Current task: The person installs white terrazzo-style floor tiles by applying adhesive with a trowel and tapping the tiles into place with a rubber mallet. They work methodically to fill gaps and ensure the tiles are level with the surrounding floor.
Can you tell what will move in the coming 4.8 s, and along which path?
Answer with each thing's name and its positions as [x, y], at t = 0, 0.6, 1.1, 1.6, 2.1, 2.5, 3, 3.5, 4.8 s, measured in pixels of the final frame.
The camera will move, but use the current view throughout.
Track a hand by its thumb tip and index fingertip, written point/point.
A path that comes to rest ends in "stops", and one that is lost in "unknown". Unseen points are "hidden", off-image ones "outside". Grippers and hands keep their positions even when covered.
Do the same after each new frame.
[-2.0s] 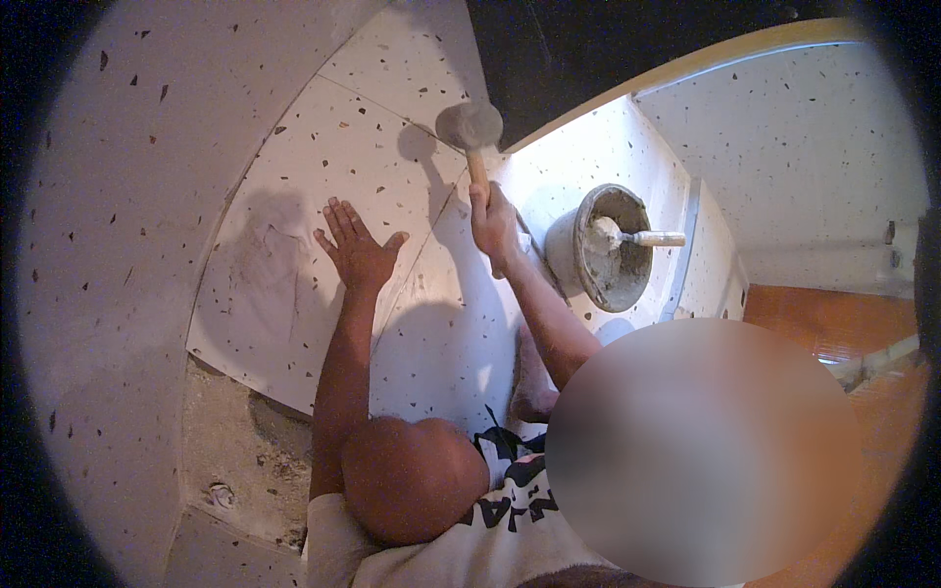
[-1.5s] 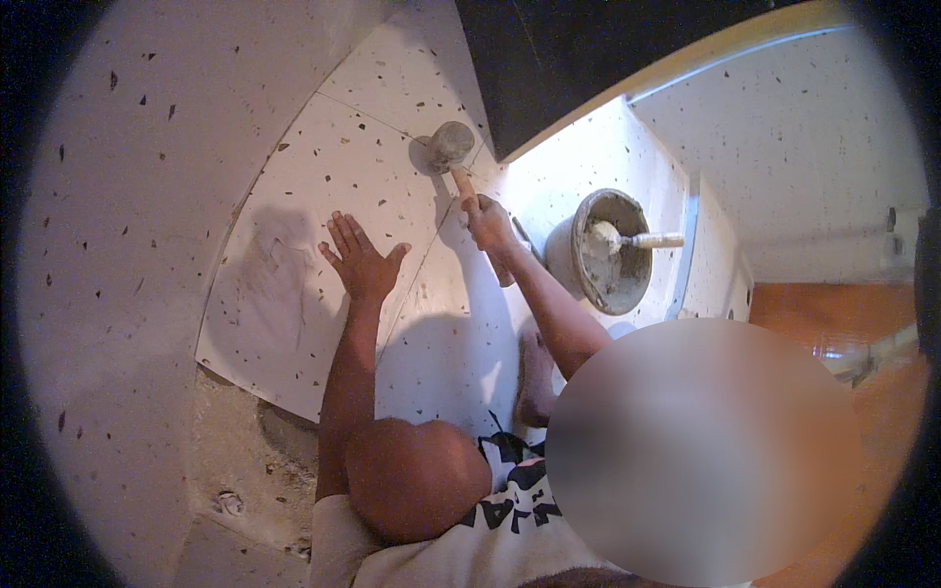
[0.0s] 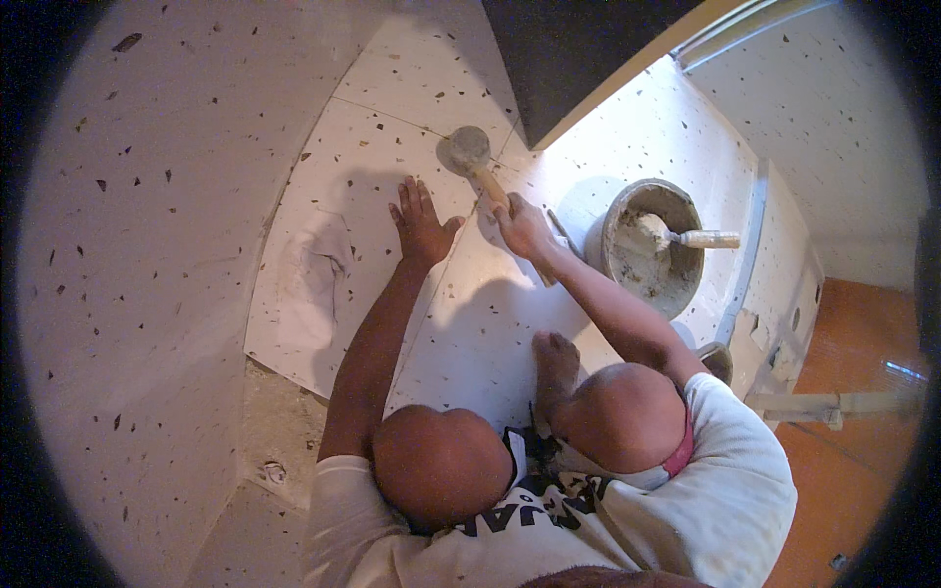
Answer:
rubber mallet with wooden handle: [484, 175] [469, 173] [472, 212] [447, 217] [460, 209] [480, 241] [496, 299] [506, 316] [513, 328]
white cloth rag: [312, 279] [312, 279] [312, 279] [312, 279] [312, 279] [312, 279] [331, 248] [419, 188] [491, 175]
left hand: [465, 220]/[417, 182] [448, 226]/[404, 186] [453, 387]/[418, 361] [455, 399]/[410, 384] [451, 397]/[408, 380] [403, 371]/[360, 356] [356, 277]/[331, 248] [445, 211]/[422, 177] [474, 176]/[471, 146]
right hand: [497, 202]/[505, 203] [485, 203]/[494, 197] [488, 235]/[497, 227] [463, 244]/[475, 235] [470, 234]/[484, 229] [497, 264]/[507, 259] [515, 322]/[524, 314] [526, 335]/[531, 331] [526, 341]/[531, 332]

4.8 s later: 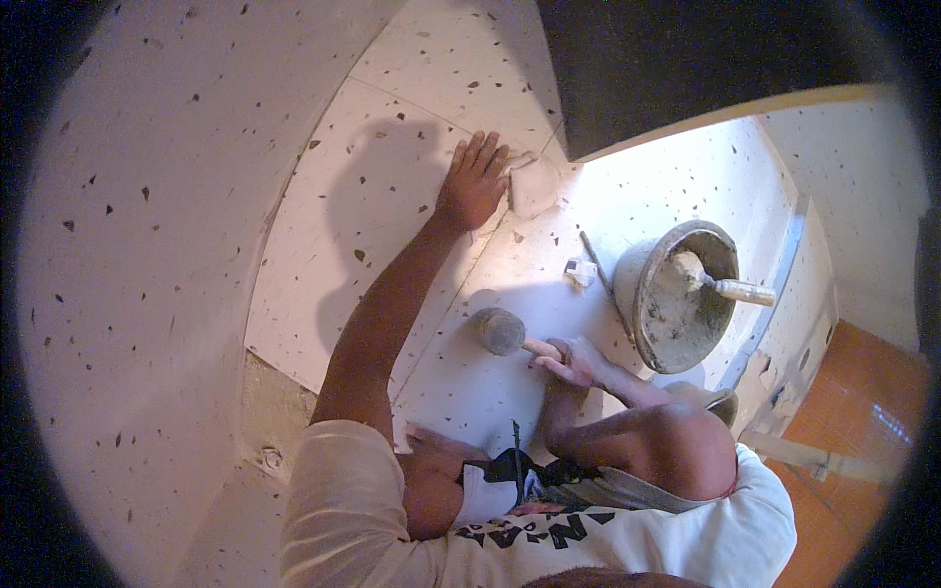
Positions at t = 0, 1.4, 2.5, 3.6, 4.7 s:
rubber mallet with wooden handle: [525, 344] [542, 336] [547, 329] [562, 302] [559, 313]
white cloth rag: [520, 181] [287, 253] [293, 286] [295, 278] [306, 240]
left hand: [501, 178]/[500, 145] [277, 275]/[266, 252] [307, 270]/[278, 264] [291, 289]/[276, 276] [321, 249]/[291, 231]
right hand: [537, 361]/[543, 349] [550, 357]/[552, 341] [553, 351]/[552, 333] [569, 332]/[567, 318] [570, 338]/[563, 327]

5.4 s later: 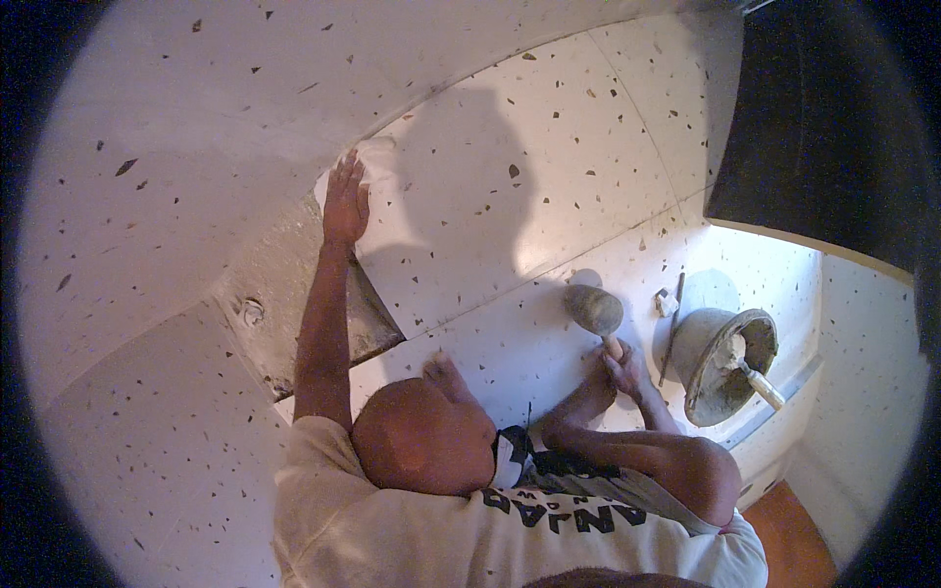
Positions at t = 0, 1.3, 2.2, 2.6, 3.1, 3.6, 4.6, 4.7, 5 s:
rubber mallet with wooden handle: [606, 332] [599, 338] [605, 333] [605, 327] [626, 318] [644, 324] [638, 330] stops
white cloth rag: [360, 173] [557, 76] [455, 209] [480, 306] [486, 307] [597, 246] [625, 229] [628, 230] [667, 210]
left hand: [366, 184]/[361, 163] [561, 95]/[562, 58] [484, 239]/[484, 198] [458, 335]/[477, 310] [465, 334]/[477, 313] [584, 267]/[607, 249] [613, 260]/[634, 241] [616, 258]/[637, 238] [654, 227]/[675, 201]
right hand: [604, 356]/[605, 340] [597, 365]/[601, 346] [600, 357]/[602, 340] [603, 351]/[604, 340] [615, 346]/[623, 335] [626, 352]/[630, 343] stops

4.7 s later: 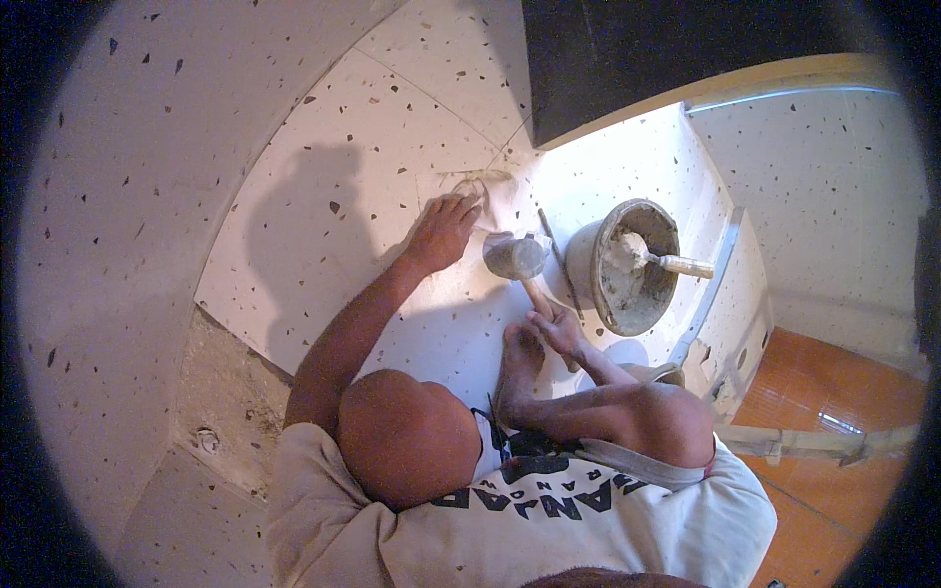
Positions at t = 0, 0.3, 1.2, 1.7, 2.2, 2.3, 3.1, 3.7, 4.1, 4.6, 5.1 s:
rubber mallet with wooden handle: [529, 281] [533, 282] [548, 270] [535, 276] [534, 291] stops
white cloth rag: [482, 197] [510, 160] [346, 318] [266, 272] [353, 140] [384, 121] [403, 119] stops
metal trowel with pale handle: [654, 259] [654, 259] [654, 259] [654, 259] [652, 258] [649, 255] [659, 256] [656, 296] [719, 306] [496, 308] [261, 326]
left hand: [470, 230]/[480, 202] [491, 183]/[499, 149] [350, 356]/[328, 334] [264, 301]/[259, 285] [343, 170]/[332, 146] [363, 166]/[355, 138] [327, 146]/[323, 126] [168, 324]/[136, 280] [210, 429]/[193, 419] [263, 466]/[260, 468] [264, 474]/[259, 477]
right hand: [531, 314]/[536, 294] [532, 314]/[537, 294] [552, 305]/[558, 302] [538, 294]/[550, 281] [672, 256]/[674, 245] [671, 259]/[673, 251] [692, 300]/[701, 281] [672, 320]/[670, 323] [732, 335]/[731, 336] [583, 348]/[586, 319] [326, 340]/[303, 311]

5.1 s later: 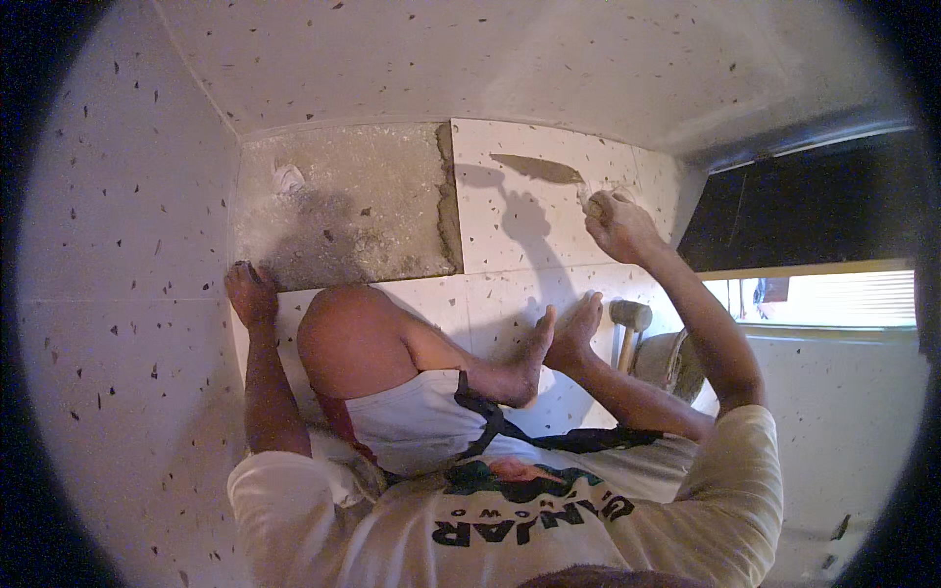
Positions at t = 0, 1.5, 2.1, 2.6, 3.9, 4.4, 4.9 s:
metal trowel with pale handle: [559, 175] [474, 138] [472, 128] [475, 149] [479, 180] [475, 198] [478, 205]
right hand: [590, 220]/[598, 197] [510, 149]/[514, 148] [509, 141]/[513, 141] [512, 162]/[516, 161] [521, 196]/[524, 185] [510, 224]/[516, 216] [505, 247]/[509, 233]

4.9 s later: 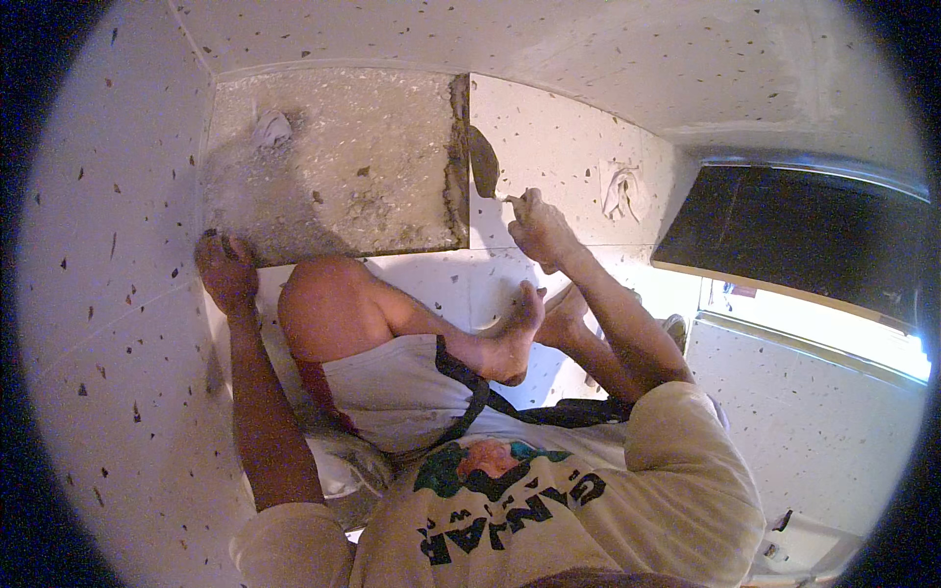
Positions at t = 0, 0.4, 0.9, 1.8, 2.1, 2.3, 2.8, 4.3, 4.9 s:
metal trowel with pale handle: [488, 173] [471, 177] [479, 175] [478, 176] [470, 197] [462, 206] [455, 194] [463, 162] [467, 131]
right hand: [514, 224]/[518, 208] [494, 220]/[500, 211] [499, 219]/[503, 206] [499, 226]/[504, 217] [492, 244]/[497, 231] [484, 250]/[496, 239] [473, 240]/[488, 229] [485, 203]/[491, 194] [488, 171]/[496, 164]

